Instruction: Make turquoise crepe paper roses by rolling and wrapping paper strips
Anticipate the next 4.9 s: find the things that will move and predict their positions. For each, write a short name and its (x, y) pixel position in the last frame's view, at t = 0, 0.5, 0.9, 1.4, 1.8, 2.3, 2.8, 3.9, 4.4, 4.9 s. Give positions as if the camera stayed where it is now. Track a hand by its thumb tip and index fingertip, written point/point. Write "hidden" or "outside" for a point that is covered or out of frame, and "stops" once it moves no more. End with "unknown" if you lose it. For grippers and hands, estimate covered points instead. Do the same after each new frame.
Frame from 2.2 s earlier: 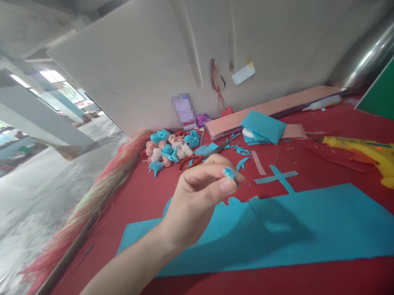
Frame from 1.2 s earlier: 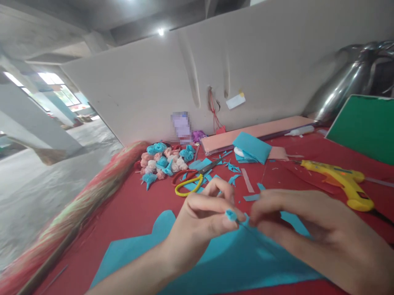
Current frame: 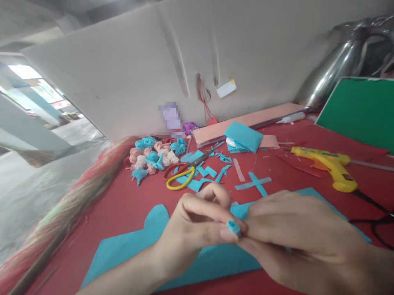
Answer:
turquoise paper rosebud on wire stem: (233, 228) (230, 225) (232, 220) (231, 216) (238, 190) (238, 182) (221, 194) (217, 210) (243, 228) (250, 242)
turquoise crepe paper petal: hidden hidden hidden hidden hidden hidden (176, 220) (180, 218) (193, 216) (222, 214)
left hand: (244, 237)/(246, 233) (239, 236)/(240, 229) (237, 229)/(241, 223) (235, 222)/(237, 217) (217, 190)/(227, 187) (213, 185)/(224, 188) (187, 195)/(199, 195) (178, 214)/(179, 218) (195, 205)/(200, 208) (227, 208)/(236, 205)
right hand: (235, 219)/(251, 260) (214, 240)/(220, 259) (232, 225)/(246, 254) (246, 220)/(242, 233) (236, 193)/(256, 226) (233, 191)/(239, 213) (223, 199)/(233, 216) (218, 209)/(227, 224) (239, 214)/(237, 240) (246, 214)/(238, 227)

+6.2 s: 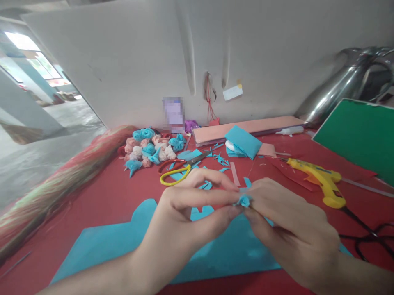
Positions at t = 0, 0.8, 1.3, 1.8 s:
turquoise paper rosebud on wire stem: (244, 202) (243, 198) (241, 191) (240, 205)
turquoise crepe paper petal: (239, 202) (242, 197) (244, 197) (244, 213)
left hand: (240, 208)/(262, 204) (245, 210)/(263, 205) (232, 201)/(265, 197) (242, 213)/(251, 221)
right hand: (242, 204)/(241, 222) (242, 194)/(240, 213) (240, 200)/(244, 230) (233, 217)/(229, 242)

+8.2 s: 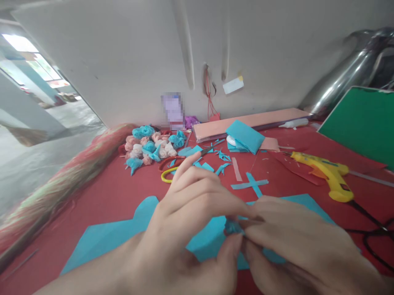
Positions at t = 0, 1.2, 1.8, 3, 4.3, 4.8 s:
turquoise paper rosebud on wire stem: (233, 227) (227, 224) (229, 221) (239, 212) (243, 236) (260, 222)
left hand: (230, 225)/(260, 222) (223, 238)/(266, 224) (227, 231)/(260, 221) (234, 217)/(254, 198) (242, 235)/(260, 212) unknown
right hand: (246, 221)/(237, 253) (251, 225)/(247, 253) (249, 223)/(242, 252) (224, 214)/(233, 252) unknown

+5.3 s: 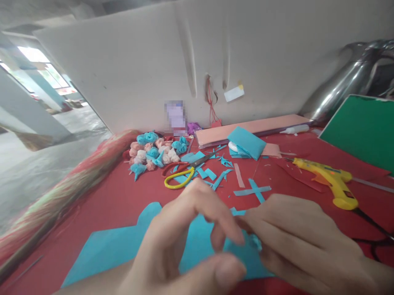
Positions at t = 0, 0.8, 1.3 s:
turquoise paper rosebud on wire stem: (256, 243) (239, 228) (234, 214)
right hand: (258, 229)/(237, 230) (254, 221)/(244, 239) (255, 217)/(237, 212)

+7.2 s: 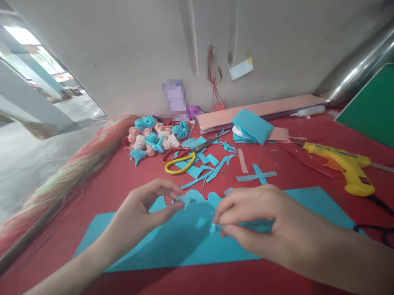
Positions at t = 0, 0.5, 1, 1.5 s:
turquoise paper rosebud on wire stem: (214, 229) (259, 183) (266, 189) (263, 198)
turquoise crepe paper petal: (183, 201) (240, 183) (243, 175) (251, 182)
left hand: (183, 201)/(180, 197) (237, 181)/(248, 173) (231, 174)/(241, 178) (249, 191)/(285, 186)
right hand: (224, 223)/(224, 248) (258, 188)/(252, 204) (256, 189)/(248, 202) (254, 195)/(254, 213)

